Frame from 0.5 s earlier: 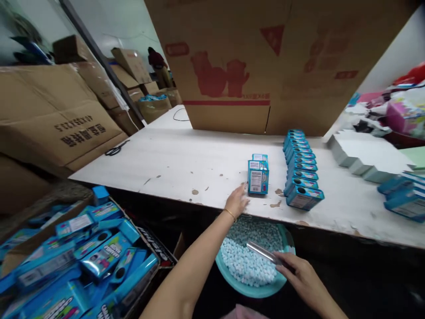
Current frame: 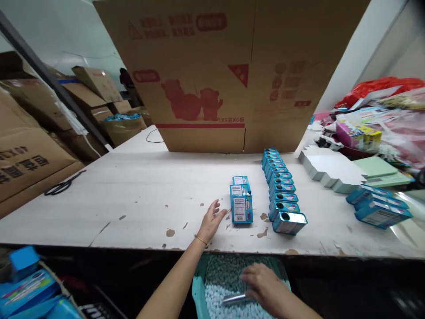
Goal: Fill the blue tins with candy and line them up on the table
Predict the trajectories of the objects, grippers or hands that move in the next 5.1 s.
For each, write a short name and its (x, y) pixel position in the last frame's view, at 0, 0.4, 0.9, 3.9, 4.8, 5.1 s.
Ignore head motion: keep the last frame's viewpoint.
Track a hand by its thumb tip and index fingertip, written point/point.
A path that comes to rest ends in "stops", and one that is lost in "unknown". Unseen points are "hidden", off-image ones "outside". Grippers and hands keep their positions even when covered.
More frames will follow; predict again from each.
metal scoop: (236, 300) hidden hidden outside (240, 306) (240, 300)
left hand: (222, 207)/(217, 199) (241, 205)/(224, 185) (242, 211)/(226, 191) unknown
right hand: (248, 286)/(241, 278) (241, 169)/(238, 166) (238, 167)/(234, 168) outside/(229, 314) outside (250, 303)/(247, 297)

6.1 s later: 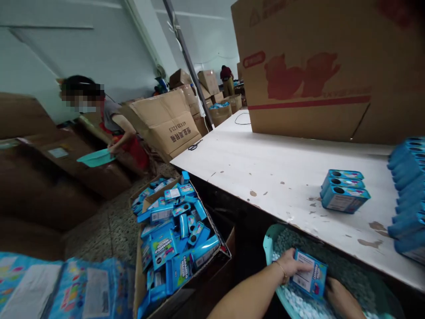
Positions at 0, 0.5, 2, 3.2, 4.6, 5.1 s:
metal scoop: (339, 274) (334, 270) hidden (341, 288) (346, 286) (300, 265)
blue candy tin: (309, 273) (288, 248) (275, 242) (284, 250) (283, 249) (269, 241)
left hand: (316, 272)/(307, 259) (294, 259)/(288, 244) (282, 251)/(274, 237) (288, 257)/(283, 243) (288, 255)/(282, 242) (277, 250)/(268, 236)
right hand: (321, 283)/(315, 286) (354, 291)/(345, 285) (312, 280)/(308, 277) (353, 298)/(348, 290) (362, 301)/(356, 292) (320, 285)/(315, 272)

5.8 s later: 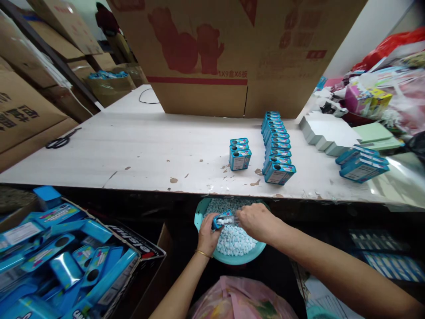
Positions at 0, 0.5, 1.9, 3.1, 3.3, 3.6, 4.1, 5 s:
metal scoop: (230, 220) (219, 219) (246, 222) (233, 221) stops
blue candy tin: (222, 221) (219, 227) (244, 170) stops
blue candy tin: (114, 278) (114, 278) (80, 259) (221, 222) (224, 221) (225, 222) (216, 222) (224, 220)
left hand: (221, 225)/(220, 216) (226, 228)/(221, 215) (64, 266)/(41, 256) (220, 227)/(220, 215) (220, 228)/(220, 216) (222, 231)/(221, 219) (217, 230)/(214, 218) (220, 227)/(221, 216)
right hand: (241, 222)/(241, 220) (236, 227)/(229, 209) (256, 223)/(254, 219) (243, 222)/(242, 219) (240, 221)/(241, 223) (238, 222)/(236, 226) unknown

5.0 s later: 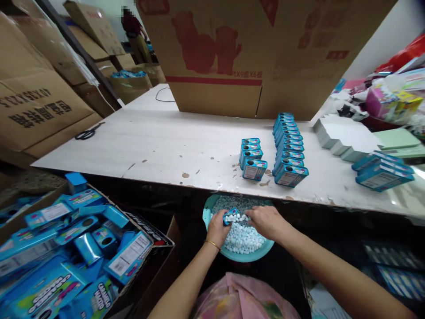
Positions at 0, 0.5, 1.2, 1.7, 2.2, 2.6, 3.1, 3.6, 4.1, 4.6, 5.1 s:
metal scoop: (238, 219) (251, 221) (240, 216) (237, 214) (239, 215) (240, 216) (233, 217) (227, 219) (250, 171) (203, 223) (243, 199)
blue candy tin: (231, 217) (217, 216) (221, 217) (226, 218) (215, 218) (217, 215) (226, 217) (237, 222) (255, 178) stops
blue candy tin: (130, 255) (130, 255) (130, 255) (130, 255) (130, 255) (130, 255) (130, 255) (130, 255) (133, 251) (204, 233) (229, 218)
left hand: (228, 223)/(229, 212) (218, 221)/(215, 212) (221, 221)/(219, 212) (226, 223)/(226, 213) (217, 222)/(214, 213) (219, 219)/(216, 211) (226, 222)/(226, 212) (237, 227)/(231, 210) (129, 258)/(120, 250) (207, 235)/(198, 217) (219, 236)/(209, 209)
right hand: (250, 221)/(247, 219) (258, 222)/(255, 220) (254, 221)/(249, 214) (253, 217)/(251, 217) (239, 227)/(236, 223) (252, 221)/(248, 215) (247, 219)/(245, 220) (242, 224)/(235, 211) (263, 177)/(260, 167) (221, 239)/(212, 217) (235, 217)/(235, 215)

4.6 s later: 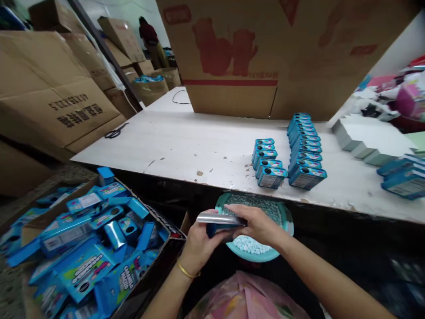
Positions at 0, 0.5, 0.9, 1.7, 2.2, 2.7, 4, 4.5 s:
metal scoop: (219, 218) (258, 198) (251, 212) (271, 213) (264, 213) (257, 213) hidden (253, 213)
blue candy tin: (220, 227) (244, 215) (246, 234) (232, 221) (241, 218) (234, 215) (229, 208) (236, 212)
left hand: (223, 230)/(215, 212) (234, 231)/(224, 206) (240, 246)/(250, 232) (236, 219)/(233, 215) (242, 213)/(240, 211) (237, 220)/(234, 210) (232, 215)/(226, 207) (237, 217)/(234, 207)
right hand: (236, 234)/(228, 213) (249, 215)/(249, 213) (248, 222)/(252, 234) (281, 218)/(277, 217) (253, 223)/(250, 222) (271, 220)/(265, 213) (248, 226)/(244, 220) (268, 218)/(262, 213)

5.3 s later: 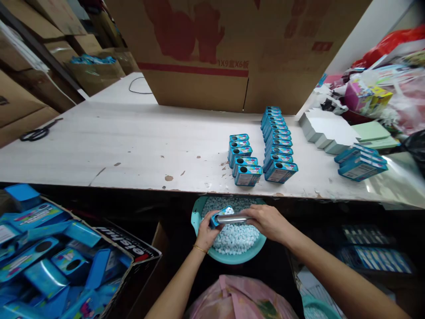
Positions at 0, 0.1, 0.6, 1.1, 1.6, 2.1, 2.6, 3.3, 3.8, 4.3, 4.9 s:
metal scoop: (233, 218) (240, 215) (234, 217) (228, 220) (236, 216) (233, 218) (229, 221) (233, 222) (242, 208) (239, 204) (261, 167)
blue candy tin: (221, 217) (216, 218) (199, 218) (209, 220) (211, 221) (199, 219) (209, 222) (218, 223) (218, 218) (220, 217) (248, 186)
left hand: (222, 223)/(219, 213) (218, 223)/(216, 212) (204, 223)/(197, 214) (212, 224)/(209, 214) (213, 225)/(210, 216) (205, 224)/(197, 215) (212, 225)/(209, 215) (219, 227)/(217, 217) (224, 224)/(218, 214) (224, 223)/(219, 212) (247, 191)/(239, 172)
right hand: (250, 220)/(244, 214) (255, 218)/(249, 213) (231, 228)/(227, 223) (243, 223)/(236, 217) (250, 218)/(247, 215) (231, 229)/(227, 223) (244, 225)/(238, 218) (245, 223)/(243, 222) (257, 213)/(250, 203) (256, 215)/(252, 212) (268, 175)/(265, 173)

